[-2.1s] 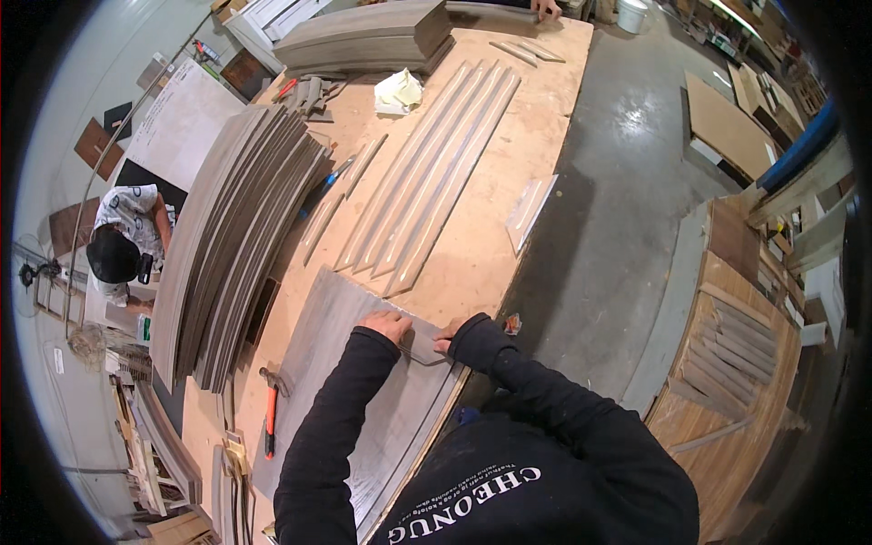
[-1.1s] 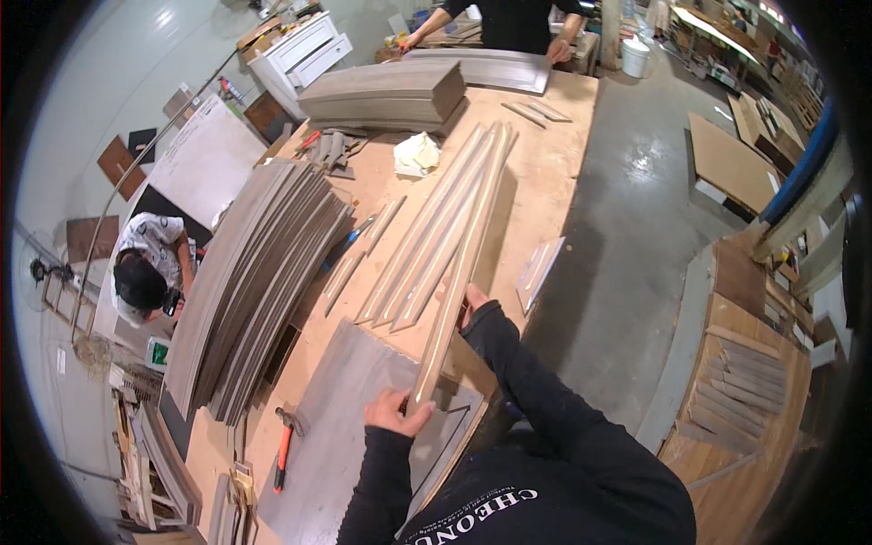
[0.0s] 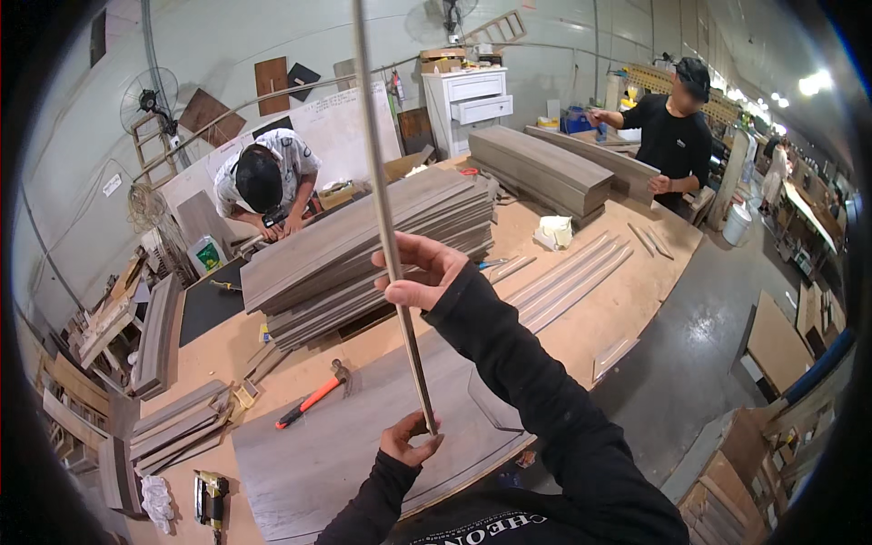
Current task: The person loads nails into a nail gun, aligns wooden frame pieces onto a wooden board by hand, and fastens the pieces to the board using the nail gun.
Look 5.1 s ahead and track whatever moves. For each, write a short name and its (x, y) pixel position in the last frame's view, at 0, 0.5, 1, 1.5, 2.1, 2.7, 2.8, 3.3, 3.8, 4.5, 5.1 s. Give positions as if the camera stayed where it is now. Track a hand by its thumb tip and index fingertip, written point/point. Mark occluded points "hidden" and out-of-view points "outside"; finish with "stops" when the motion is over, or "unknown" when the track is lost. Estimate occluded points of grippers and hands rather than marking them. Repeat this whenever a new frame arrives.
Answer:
long gray mitered frame strip: (386, 225) (437, 305) (399, 342) (462, 454) (451, 459) (453, 456) (452, 457) (419, 484) (435, 468) (402, 508) (402, 508)
long gray mitered frame strip: (579, 290) (579, 290) (579, 290) (579, 290) (579, 290) (579, 290) (579, 290) (579, 290) (579, 290) (579, 290) (556, 302)
left hand: (439, 438)/(431, 415) (316, 408)/(308, 381) (312, 379)/(314, 354) (347, 508)/(343, 482) (362, 513)/(357, 488) (366, 508)/(360, 482) (367, 508)/(361, 483) (269, 494)/(246, 488) (275, 474)/(250, 464) (492, 311)/(489, 301) (481, 384)/(468, 365)
right hand: (393, 291)/(389, 241) (458, 293)/(461, 287) (402, 361)/(394, 352) (527, 410)/(529, 406) (519, 414)/(521, 414) (520, 411)/(521, 411) (519, 412)/(521, 411) (513, 415)/(517, 411) (527, 397)/(532, 393) (601, 374)/(601, 367) (568, 308)/(550, 299)

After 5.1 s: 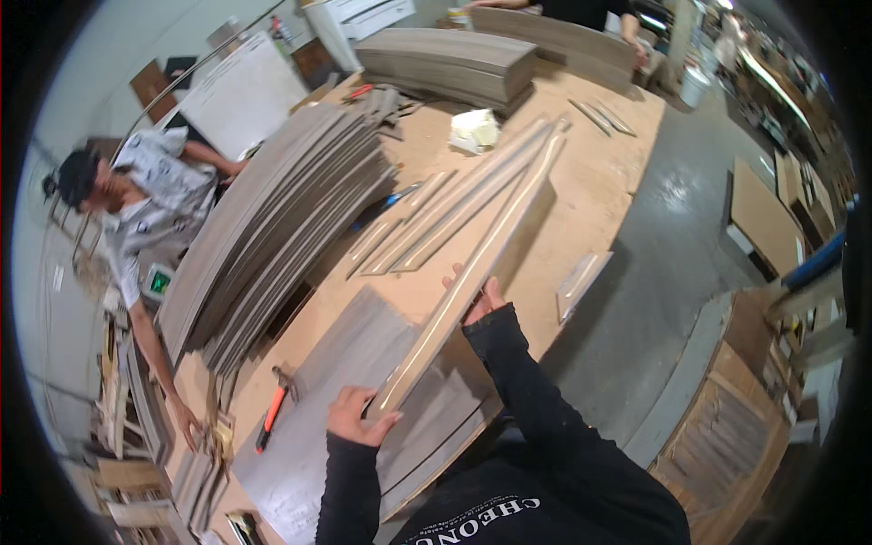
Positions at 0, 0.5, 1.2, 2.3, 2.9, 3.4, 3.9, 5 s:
long gray mitered frame strip: (477, 272) (316, 278) (287, 460) (352, 390) (361, 380) (360, 384) (358, 384) (359, 392)
short gray mitered frame piece: (461, 364) (461, 364) (461, 364) (434, 348) (434, 354) (431, 349) (430, 353) (443, 347)
left hand: (396, 415)/(374, 396) (314, 544)/(288, 536) (243, 540)/(216, 530) (302, 456)/(290, 437) (340, 429)/(331, 404) (341, 424)/(331, 400) (343, 423)/(333, 399) (417, 344)/(410, 318)
right hand: (498, 275)/(471, 262) outside/(167, 486) (262, 523)/(235, 510) (415, 388)/(430, 369) (417, 389)/(434, 372) (421, 382)/(438, 366) (425, 380)/(444, 363) (472, 350)/(481, 336)

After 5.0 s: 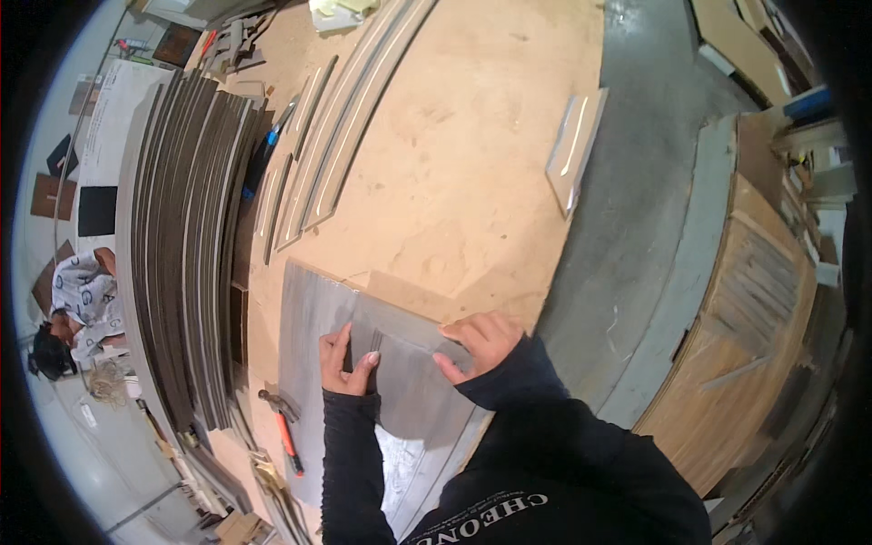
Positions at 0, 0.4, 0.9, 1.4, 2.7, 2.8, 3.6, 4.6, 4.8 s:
long gray mitered frame strip: (433, 470) (433, 470) (433, 470) (433, 470) (456, 464) (460, 461) (454, 511) (445, 522) (445, 524)
long gray mitered frame strip: (360, 381) (364, 386) (364, 386) (364, 386) (372, 402) (376, 399) (370, 449) (362, 461) (369, 473)
short gray mitered frame piece: (413, 331) (434, 356) (434, 356) (434, 356) (423, 374) (416, 369) hidden hidden hidden
short gray mitered frame piece: (576, 147) (562, 136) (480, 290) (375, 512) (391, 513) (394, 512) (416, 498) (405, 493) (406, 498)
gray wooden board: (403, 433) (403, 433) (403, 433) (403, 433) (412, 450) (415, 447) (425, 506) (418, 511) (416, 525)
left hand: (372, 362)/(347, 331) (354, 425)/(316, 396) (376, 531)/(353, 514) outside (386, 538)/(380, 540) (390, 538)/(382, 541) outside stops
right hand: (447, 359)/(450, 335) (543, 188)/(625, 147) (423, 469)/(425, 418) outside (403, 383)/(401, 362) (405, 380)/(401, 360) outside (395, 539)/(383, 541) outside

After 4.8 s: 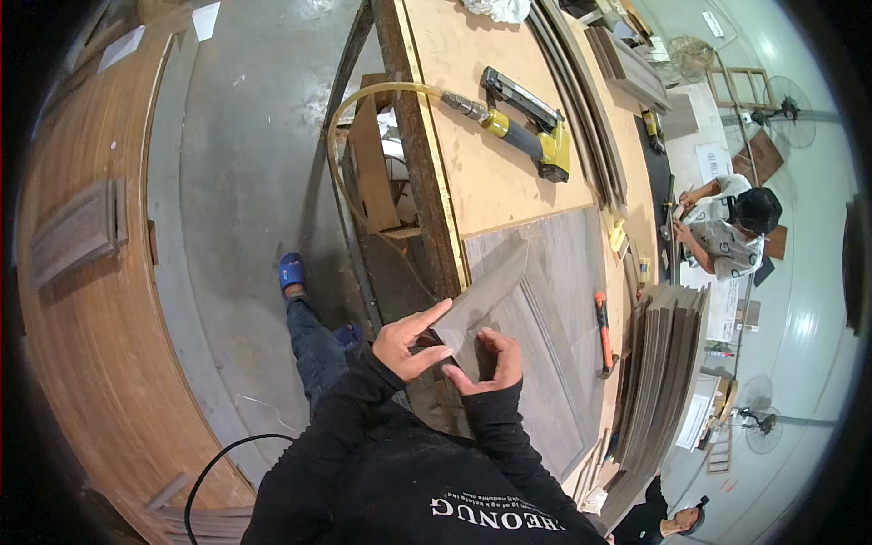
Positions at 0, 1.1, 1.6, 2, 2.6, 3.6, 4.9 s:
long gray mitered frame strip: (463, 365) (463, 364) (450, 392) (526, 443) (517, 452) (523, 417) (529, 423)
short gray mitered frame piece: hidden (596, 460) (602, 460) (609, 461) (594, 467) (619, 448) (614, 451)
short gray mitered frame piece: (480, 290) (493, 285) (503, 281) (512, 276) (496, 285) (503, 275) (509, 266)
gray wooden board: (531, 379) (536, 383) (531, 382) (533, 388) (530, 397) (537, 378) (541, 384)
left hand: (445, 353)/(445, 302) (455, 331)/(457, 299) (458, 323)/(464, 293) (463, 321)/(472, 294) (445, 345)/(452, 304) (539, 230)/(539, 230) (471, 304)/(477, 272)
right hand: (451, 365)/(488, 334) (473, 348)/(503, 317) (464, 356)/(498, 336) (465, 355)/(491, 314) (459, 352)/(481, 313) (474, 343)/(493, 305) (465, 341)/(489, 306)

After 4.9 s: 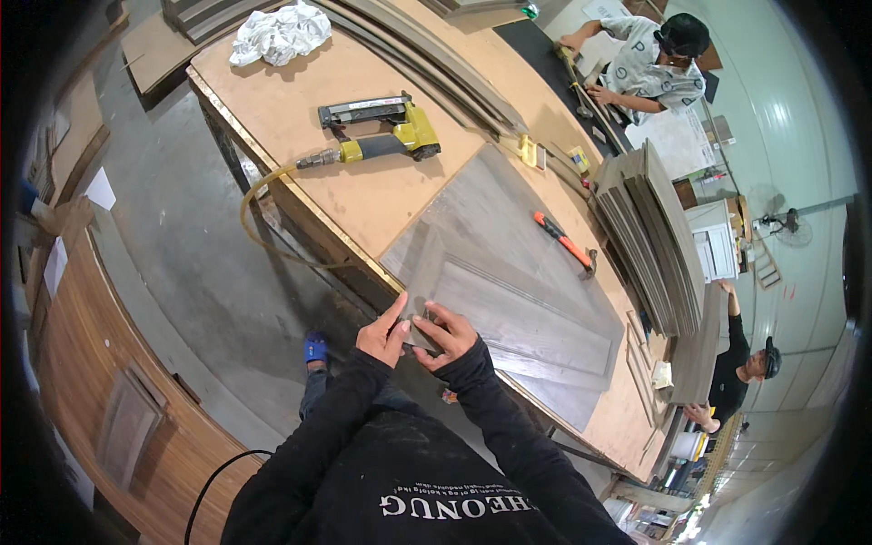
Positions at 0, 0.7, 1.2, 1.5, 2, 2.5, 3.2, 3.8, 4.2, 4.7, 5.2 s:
long gray mitered frame strip: (525, 368) (528, 349) (538, 341) (533, 338) (496, 337) (495, 335) (536, 347) (550, 368) (586, 408) (579, 413) (578, 406)
long gray mitered frame strip: (531, 293) (541, 277) (553, 260) (545, 267) (508, 261) (505, 262) (562, 268) (566, 308) (573, 358) (562, 366) (559, 358)
short gray mitered frame piece: (614, 357) (625, 343) (645, 327) (632, 326) (582, 315) (574, 315) (641, 344) (646, 361) (660, 343) (646, 340) (644, 327)
short gray mitered frame piece: (421, 279) (425, 262) (431, 256) (431, 260) (416, 262) (417, 263) (436, 253) (434, 310) (478, 452) stops
gray wooden board: (522, 331) (531, 313) (544, 300) (537, 302) (500, 297) (497, 298) (546, 310) (557, 339) (579, 383) (568, 389) (568, 382)
yellow pneumatic nail gun: (380, 134) (380, 134) (366, 124) (332, 209) (337, 313) (338, 311) (353, 239) (381, 118) stops
left hand: (407, 324)/(402, 296) (408, 322)/(403, 297) (393, 131)/(396, 110) (346, 224)/(339, 179) (329, 322)/(329, 298) (328, 316)/(334, 297) (366, 238)/(370, 201) (445, 249)/(444, 240) (460, 419)/(462, 403) (448, 431)/(461, 412) (447, 429)/(458, 413)
right hand: (422, 348)/(420, 319) (427, 326)/(427, 297) (431, 326)/(431, 296) (430, 323)/(432, 294) (417, 325)/(416, 297) (416, 326)/(416, 298) (432, 323)/(434, 293) (547, 359)/(558, 367) (574, 400)/(593, 402) (470, 451)/(498, 428) (470, 444)/(493, 424)

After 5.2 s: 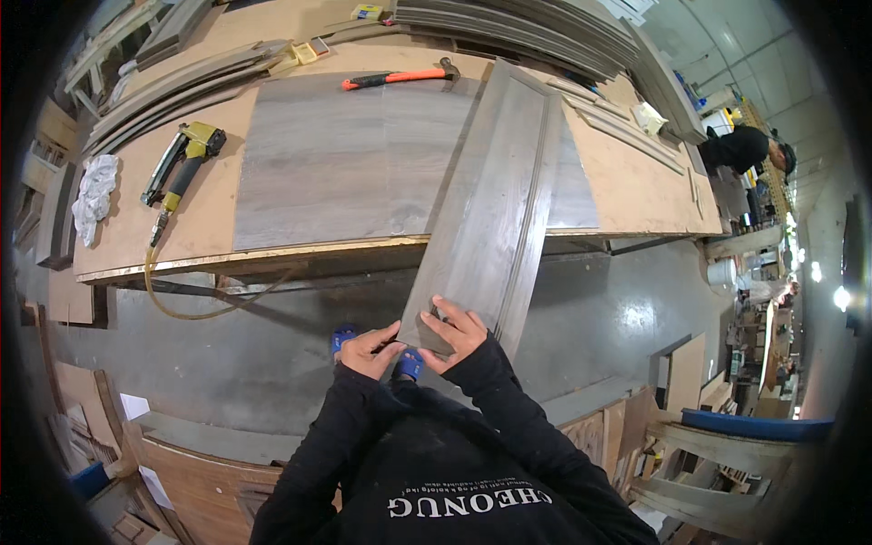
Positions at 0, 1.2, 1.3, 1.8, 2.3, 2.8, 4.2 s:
long gray mitered frame strip: (531, 222) (532, 210) (529, 205) (521, 190) (514, 176) (496, 174) (542, 195)
long gray mitered frame strip: (458, 188) (460, 173) (454, 168) (443, 166) (444, 149) (434, 162) (472, 161)
short gray mitered frame piece: (529, 78) (532, 67) (528, 62) (508, 41) (499, 45) (477, 56) (541, 64)
short gray mitered frame piece: (443, 349) (437, 329) (430, 326) (429, 324) (424, 300) (420, 296) (456, 320)
gray wooden board: (493, 204) (494, 190) (489, 185) (480, 177) (477, 162) (463, 168) (508, 179)
yellow pneumatic nail gun: (185, 162) (185, 162) (185, 162) (185, 162) (207, 175) (328, 294) (170, 184)
left hand: (400, 347)/(397, 324) (391, 323)/(390, 309) (387, 320)/(385, 307) (213, 192)/(200, 170) (194, 196)/(194, 156) (309, 294)/(318, 279) (168, 160)/(195, 152)
right hand: (430, 348)/(428, 314) (426, 331)/(424, 295) (421, 327)/(419, 292) (416, 334)/(410, 298) (413, 314)/(408, 277) (409, 311)/(406, 275) (415, 316)/(416, 322)

